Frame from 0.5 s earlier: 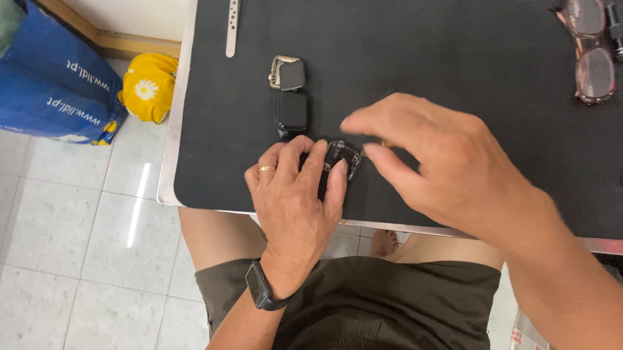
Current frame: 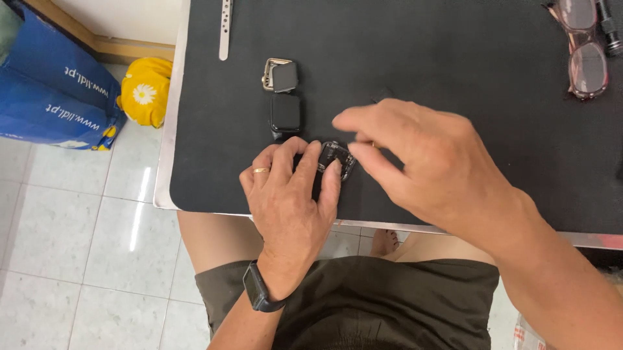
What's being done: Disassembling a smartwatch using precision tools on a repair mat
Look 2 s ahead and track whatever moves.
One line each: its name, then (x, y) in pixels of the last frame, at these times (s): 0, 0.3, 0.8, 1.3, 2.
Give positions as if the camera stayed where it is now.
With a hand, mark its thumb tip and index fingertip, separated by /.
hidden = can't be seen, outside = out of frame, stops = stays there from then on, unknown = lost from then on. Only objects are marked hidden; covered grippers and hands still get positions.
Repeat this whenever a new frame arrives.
right hand: (360, 135)/(345, 127) (359, 138)/(326, 135) (359, 133)/(347, 122) (358, 144)/(354, 115) (360, 141)/(354, 132)

